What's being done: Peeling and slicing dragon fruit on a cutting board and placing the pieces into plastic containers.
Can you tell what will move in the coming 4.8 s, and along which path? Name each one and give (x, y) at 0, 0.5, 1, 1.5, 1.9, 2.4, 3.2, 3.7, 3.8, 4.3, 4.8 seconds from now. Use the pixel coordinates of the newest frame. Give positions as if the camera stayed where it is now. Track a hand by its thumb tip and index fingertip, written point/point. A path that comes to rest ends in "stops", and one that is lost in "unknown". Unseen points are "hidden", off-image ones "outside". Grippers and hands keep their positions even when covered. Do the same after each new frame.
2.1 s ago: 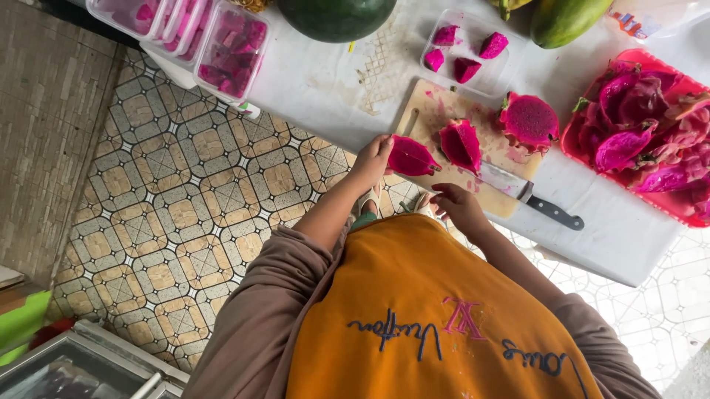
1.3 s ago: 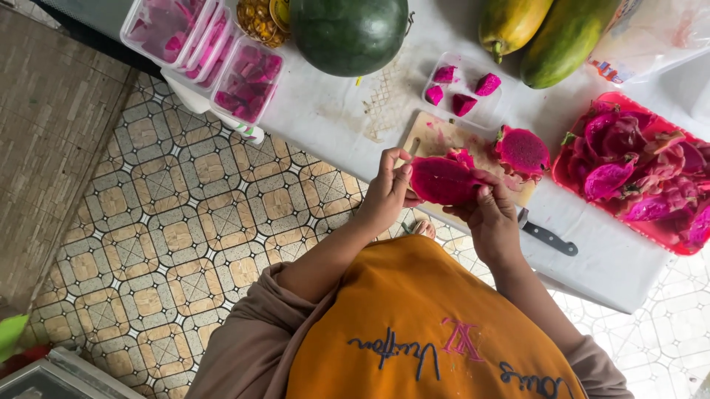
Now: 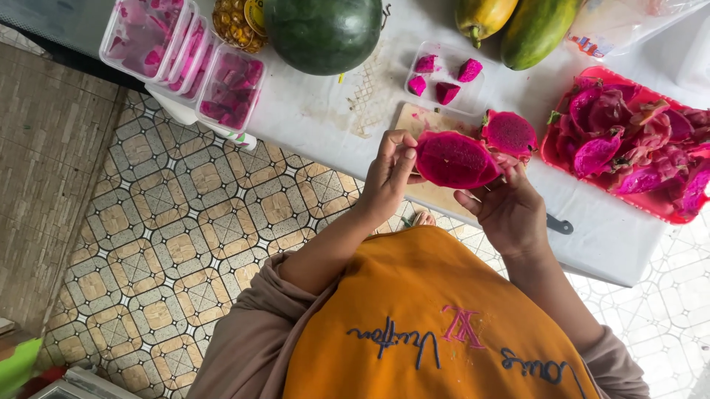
dragon fruit wedge: (455, 160) (454, 176) (457, 173) (443, 175) (429, 157) (443, 171) (439, 176) (416, 166) (417, 165) (413, 165) (422, 127)
black-handled kitchen knife: (532, 216) (532, 216) (532, 216) (532, 216) (532, 216) (532, 216) (532, 216) (532, 216) (532, 216) (525, 201) (575, 193)
left hand: (410, 153)/(412, 147) (417, 157)/(417, 155) (417, 148)/(418, 147) (409, 146)/(412, 145) (405, 150)/(435, 146) (415, 161)/(438, 158) (420, 162)/(442, 159) (402, 167)/(424, 156) (402, 165)/(424, 157) (394, 160)/(416, 164) (407, 113)/(422, 127)
right hand: (513, 171)/(502, 162) (486, 199)/(487, 172) (488, 206)/(487, 182) (472, 207)/(471, 184) (451, 197)/(451, 176) (474, 175)/(480, 168) (606, 182)/(605, 182) (630, 240)/(644, 205) (632, 246)/(640, 215) (527, 223)/(522, 198) (579, 243)/(583, 216)

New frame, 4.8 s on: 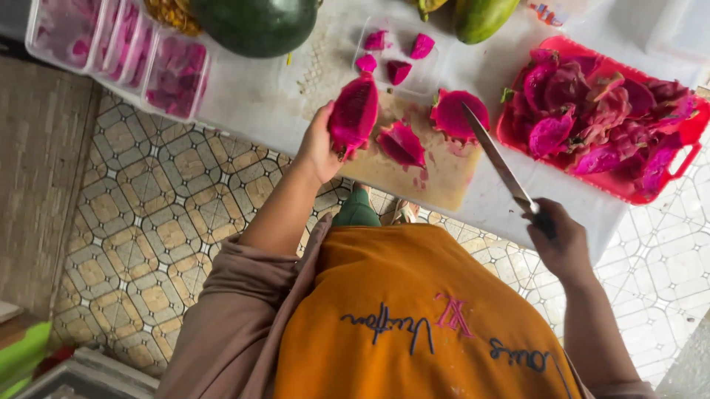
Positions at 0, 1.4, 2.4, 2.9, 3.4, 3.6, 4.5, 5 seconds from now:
dragon fruit wedge: (354, 114) (376, 72) (374, 65) (373, 65) (371, 66) (371, 66) (376, 77) (368, 64)
black-handled kitchen knife: (510, 181) (423, 119) (417, 110) (415, 123) (425, 127) (424, 124) (426, 127) (429, 123)
left hand: (335, 101)/(355, 114) (367, 34)/(372, 61) (358, 25)/(365, 55) (358, 26)/(362, 53) (356, 35)/(364, 55) (359, 36)/(365, 56) (363, 54)/(372, 66) (354, 29)/(360, 53)
right hand: (527, 229)/(531, 201) (438, 166)/(450, 155) (439, 161)/(451, 148) (435, 165)/(444, 148) (450, 173)/(458, 154) (450, 170)/(457, 153) (439, 167)/(450, 153) (455, 165)/(458, 150)

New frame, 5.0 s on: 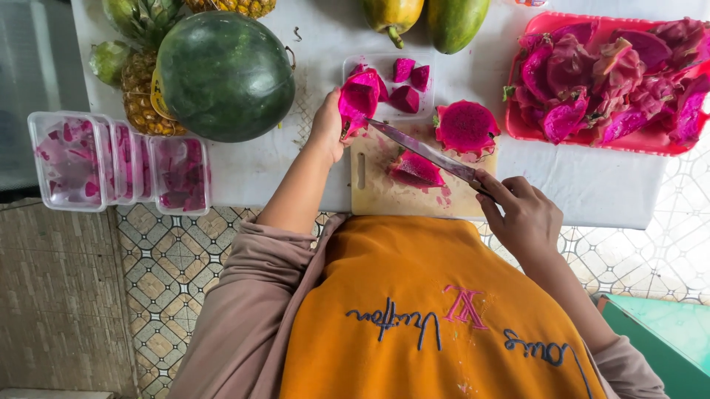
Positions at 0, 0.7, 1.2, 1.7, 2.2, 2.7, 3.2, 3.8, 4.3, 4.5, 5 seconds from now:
dragon fruit wedge: (358, 102) (362, 104) (364, 109) (347, 115) (553, 60) (570, 55) stops
black-handled kitchen knife: (446, 163) (446, 154) (442, 152) (481, 140) outside outside (570, 207) (501, 219) stops
left hand: (339, 87)/(351, 105) (344, 88)/(354, 107) (350, 97)/(359, 115) (336, 99)/(342, 119) (568, 48)/(558, 51) (425, 90)/(420, 83) (395, 169)/(404, 153) (394, 167)/(399, 156) (384, 168)/(389, 157) (383, 170)/(388, 158) (379, 180)/(386, 169)
right hand: (483, 191)/(482, 176) (484, 185)/(482, 171) (476, 184)/(476, 171) (492, 190)/(501, 172) (610, 242)/(617, 230) (648, 229)/(642, 225) (564, 217)/(570, 199) (446, 198)/(446, 174) (446, 189)/(450, 169) (460, 179)/(457, 167) (466, 180)/(463, 169)

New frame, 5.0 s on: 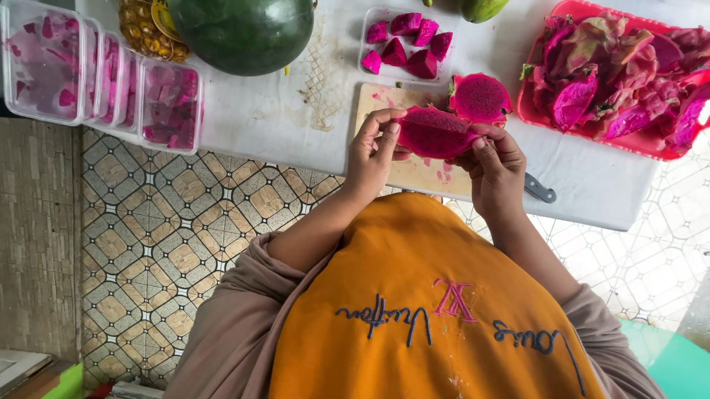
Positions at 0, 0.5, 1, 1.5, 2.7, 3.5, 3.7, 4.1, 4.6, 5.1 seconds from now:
dragon fruit wedge: (435, 133) (437, 132) (438, 127) (451, 128) (459, 142) (447, 145) (442, 152) (434, 147) (386, 119) (375, 82)
black-handled kitchen knife: (518, 177) (518, 177) (518, 177) (518, 177) (518, 177) (518, 177) (518, 177) (518, 177) (518, 177) (498, 152)
left hand: (392, 125)/(401, 114) (388, 128)/(397, 114) (384, 124)/(392, 110) (388, 130)/(395, 114) (404, 142)/(410, 134) (398, 142)/(406, 133) (392, 135)/(417, 128) (398, 135)/(420, 131) (357, 113)/(377, 102) (351, 83)/(367, 76)
right hand: (478, 142)/(477, 130) (485, 145)/(485, 134) (487, 146)/(488, 132) (502, 147)/(500, 130) (493, 147)/(492, 142) (483, 146)/(477, 145) (480, 147)/(476, 140) (512, 132)/(480, 117) (656, 125)/(673, 104) (511, 194)/(515, 171)

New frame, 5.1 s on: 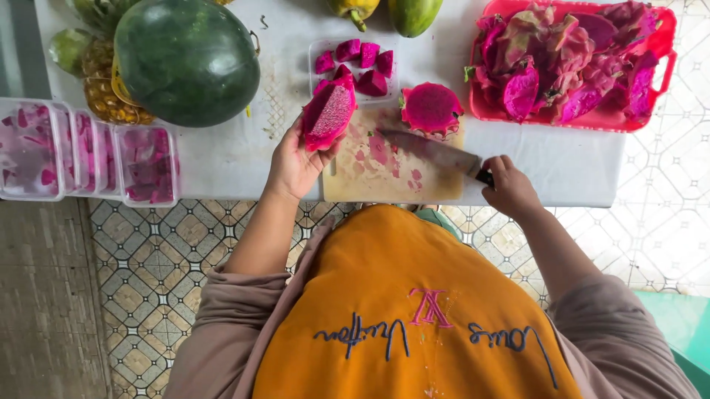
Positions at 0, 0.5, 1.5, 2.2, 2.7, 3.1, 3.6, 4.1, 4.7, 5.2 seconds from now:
dragon fruit wedge: (328, 112) (337, 97) (341, 93) (333, 93) (330, 95) (328, 90) (332, 94) (327, 93) (324, 92) (328, 99)
black-handled kitchen knife: (453, 158) (409, 136) (407, 132) (387, 136) (399, 148) (400, 154) (404, 150) (415, 145) (401, 146) (404, 144)
left hand: (302, 119)/(318, 108) (314, 94)/(321, 79) (318, 85)/(325, 76) (309, 87)/(316, 77) (308, 89)/(313, 81) (307, 87)/(310, 83) (317, 87)/(315, 87) (308, 89)/(310, 93) (302, 86)/(306, 80) (303, 90)/(310, 85)
right hand: (489, 191)/(488, 168) (452, 177)/(453, 161) (434, 167)/(437, 158) (435, 171)/(436, 155) (444, 178)/(446, 162) (449, 185)/(448, 166) (437, 176)/(438, 160) (445, 172)/(448, 156) (440, 171)/(442, 156) (435, 171)/(437, 154)

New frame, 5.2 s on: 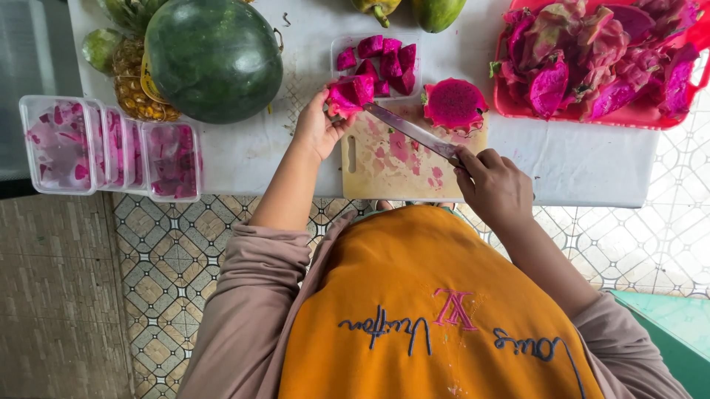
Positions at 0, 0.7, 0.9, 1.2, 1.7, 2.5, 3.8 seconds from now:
dragon fruit wedge: (349, 96) (348, 99) (320, 105) (350, 90) (655, 35) (618, 49) (618, 49)
black-handled kitchen knife: (433, 142) (442, 139) (462, 139) (481, 133) (639, 189) (528, 153) (522, 152)
left hand: (327, 88)/(333, 82) (329, 83)/(336, 87) (304, 88)/(307, 95) (326, 84)/(336, 93) (676, 55)/(692, 18) (414, 124)/(401, 109) (341, 123)/(320, 118)
right hand: (459, 169)/(462, 152) (468, 171)/(471, 155) (477, 166)/(482, 151) (502, 173)/(507, 157) (638, 232)/(639, 227) (552, 164)/(559, 150) outside

